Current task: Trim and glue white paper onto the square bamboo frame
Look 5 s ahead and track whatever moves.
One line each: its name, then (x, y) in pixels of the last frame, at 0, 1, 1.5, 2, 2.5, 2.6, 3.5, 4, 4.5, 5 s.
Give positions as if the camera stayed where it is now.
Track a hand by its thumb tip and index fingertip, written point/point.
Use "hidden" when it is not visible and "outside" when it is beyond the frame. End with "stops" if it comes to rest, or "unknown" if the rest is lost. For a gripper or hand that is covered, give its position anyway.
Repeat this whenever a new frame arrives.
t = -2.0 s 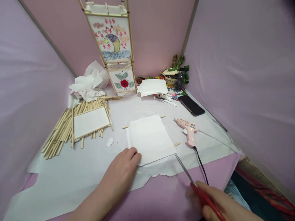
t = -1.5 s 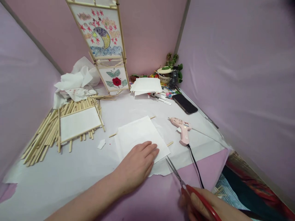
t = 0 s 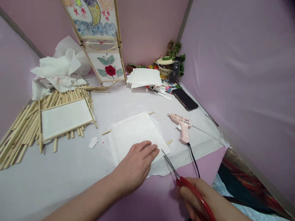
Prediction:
red-handled scissors: (182, 183) (180, 177) (154, 164) (182, 161) (188, 172) (186, 175) (182, 184) (180, 183) stops
bamboo frame with overhanging white paper: (137, 138) (139, 133) (138, 134) (137, 134) (139, 133) (140, 133) (146, 138) stops
left hand: (148, 160)/(160, 151) (152, 164)/(158, 157) (159, 181)/(160, 149) (156, 174)/(165, 169) (144, 151)/(147, 138) (143, 150)/(147, 139) (143, 153)/(150, 146) stops
right hand: (173, 185)/(181, 202) (173, 194)/(176, 187) (162, 178)/(158, 170) (178, 180)/(178, 169) (184, 180)/(197, 184) (183, 185)/(196, 189) (177, 197)/(190, 202) (174, 193)/(191, 203) (175, 195)/(191, 202) (173, 189)/(193, 199)

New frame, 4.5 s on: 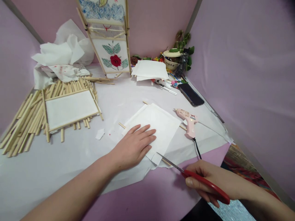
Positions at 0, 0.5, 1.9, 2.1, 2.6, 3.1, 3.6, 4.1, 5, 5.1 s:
red-handled scissors: (187, 174) (188, 173) (187, 160) (183, 159) (182, 161) (180, 163) (180, 160) (181, 158) (188, 161) (188, 160)
small white paper scrap: hidden hidden hidden hidden hidden hidden hidden (154, 146) (111, 133) (104, 140)
left hand: (150, 146)/(157, 140) (150, 146)/(157, 139) (156, 149)/(157, 154) (154, 147)/(155, 152) (154, 145)/(155, 150) (153, 144)/(155, 150) (154, 143)/(155, 149) (153, 142)/(154, 148) (115, 127)/(117, 119) (141, 142)/(144, 134)
right hand: (184, 186)/(198, 192) (182, 180)/(200, 189) (191, 165)/(190, 159) (188, 163)/(185, 158) (187, 165)/(186, 163) (185, 165)/(186, 165) (185, 161)/(186, 160) (184, 159)/(186, 158) (187, 165)/(191, 163) (185, 164)/(191, 161)

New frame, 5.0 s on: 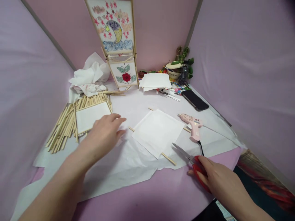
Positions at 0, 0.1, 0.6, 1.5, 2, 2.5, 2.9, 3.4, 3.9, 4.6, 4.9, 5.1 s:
red-handled scissors: (195, 163) (194, 162) (197, 166) (195, 164) (194, 162) (194, 161) (197, 166) (206, 188) (194, 185) (191, 180) stops
bamboo frame with overhanging white paper: (158, 133) (158, 133) (151, 134) (149, 137) (149, 137) (150, 137) (150, 138) (156, 135) stops
small white paper scrap: (124, 135) (118, 141) stops
left hand: (127, 130)/(129, 124) (148, 143)/(150, 136) (155, 168)/(150, 161) (158, 156)/(164, 141) (158, 157)/(164, 142) unknown
right hand: (193, 167)/(198, 165) (191, 166)/(197, 164) (191, 175)/(196, 175) (191, 165)/(198, 187) (189, 160)/(189, 177) (190, 160)/(192, 178) (192, 166)/(197, 185) (221, 216)/(210, 206) (195, 202)/(199, 206) (188, 187)/(196, 202) (187, 187)/(201, 203) (188, 190)/(200, 203)

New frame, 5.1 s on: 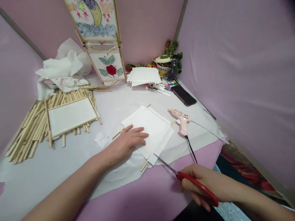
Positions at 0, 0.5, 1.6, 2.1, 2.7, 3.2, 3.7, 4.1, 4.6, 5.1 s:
red-handled scissors: (181, 176) (182, 175) (185, 174) (189, 169) (184, 163) (180, 162) (177, 162) (178, 162) (178, 162) (182, 163)
small white paper scrap: hidden hidden hidden hidden hidden hidden hidden hidden (151, 147) (145, 139)
left hand: (135, 141)/(145, 147) (135, 141)/(145, 147) (152, 161)/(153, 159) (150, 163)/(151, 160) (148, 148)/(149, 151) (149, 145)/(150, 149) (150, 145)/(150, 148) (150, 144)/(150, 149) (149, 143)/(150, 146) (140, 139)/(145, 134)
right hand: (177, 186)/(189, 196) (176, 181)/(189, 194) (184, 181)/(190, 194) (188, 185)/(195, 181) (186, 172)/(188, 168) (180, 170)/(185, 166) (178, 169)/(183, 166) (181, 166)/(186, 166) (183, 166)/(187, 166) (178, 170)/(185, 169)

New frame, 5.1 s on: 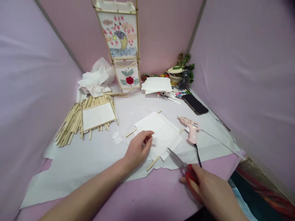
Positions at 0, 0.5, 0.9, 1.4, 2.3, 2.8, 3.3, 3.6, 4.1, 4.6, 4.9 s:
red-handled scissors: (188, 171) (182, 167) (181, 166) (182, 167) (181, 166) (157, 144) (151, 128) (156, 125) (154, 125) stops
bamboo frame with overhanging white paper: (158, 134) (158, 134) (157, 135) (155, 133) (150, 131) stops
small white paper scrap: (153, 141) (110, 140) (110, 140) (110, 140) hidden hidden hidden hidden hidden hidden hidden
left hand: (149, 140)/(153, 136) (103, 134)/(102, 127) (159, 172)/(160, 158) (146, 160)/(148, 159) (113, 144)/(117, 140) (114, 146)/(114, 140) (110, 141)/(113, 145) (127, 140)/(129, 141) (135, 128)/(140, 130) (128, 134)/(128, 130) (133, 135)/(136, 134)
right hand: (183, 176)/(190, 177) (183, 173)/(189, 174) (183, 172)/(189, 172) (184, 174)/(190, 173) (181, 175)/(187, 175) (151, 152)/(156, 152) (152, 136)/(152, 134) (156, 132)/(157, 133) (153, 135)/(155, 134) (156, 135)/(154, 127) (158, 136)/(158, 127)

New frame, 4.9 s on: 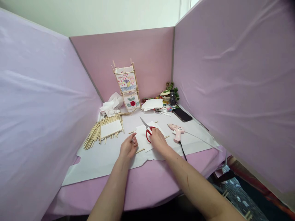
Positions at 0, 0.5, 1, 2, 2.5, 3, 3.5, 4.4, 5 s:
red-handled scissors: (148, 129) (142, 131) (144, 131) (144, 131) (143, 133) (138, 120) stops
pink hot glue gun: (177, 131) (177, 131) (177, 131) (177, 131) (177, 131) (177, 131) (177, 131) (169, 132) (162, 136)
left hand: (133, 136)/(135, 134) (131, 134)/(136, 131) (131, 131)/(141, 132) (139, 137)/(139, 133) (143, 143)/(143, 138) (142, 144)/(142, 138) (142, 144)/(141, 137) (137, 144)/(137, 136) (132, 141)/(135, 137)
right hand: (151, 137)/(151, 131) (144, 133)/(142, 130) (141, 140)/(137, 142) (220, 216)/outside (147, 135)/(148, 132) (144, 118)/(143, 118) (164, 123)/(164, 122) (170, 138)/(172, 141) (153, 144)/(151, 144)

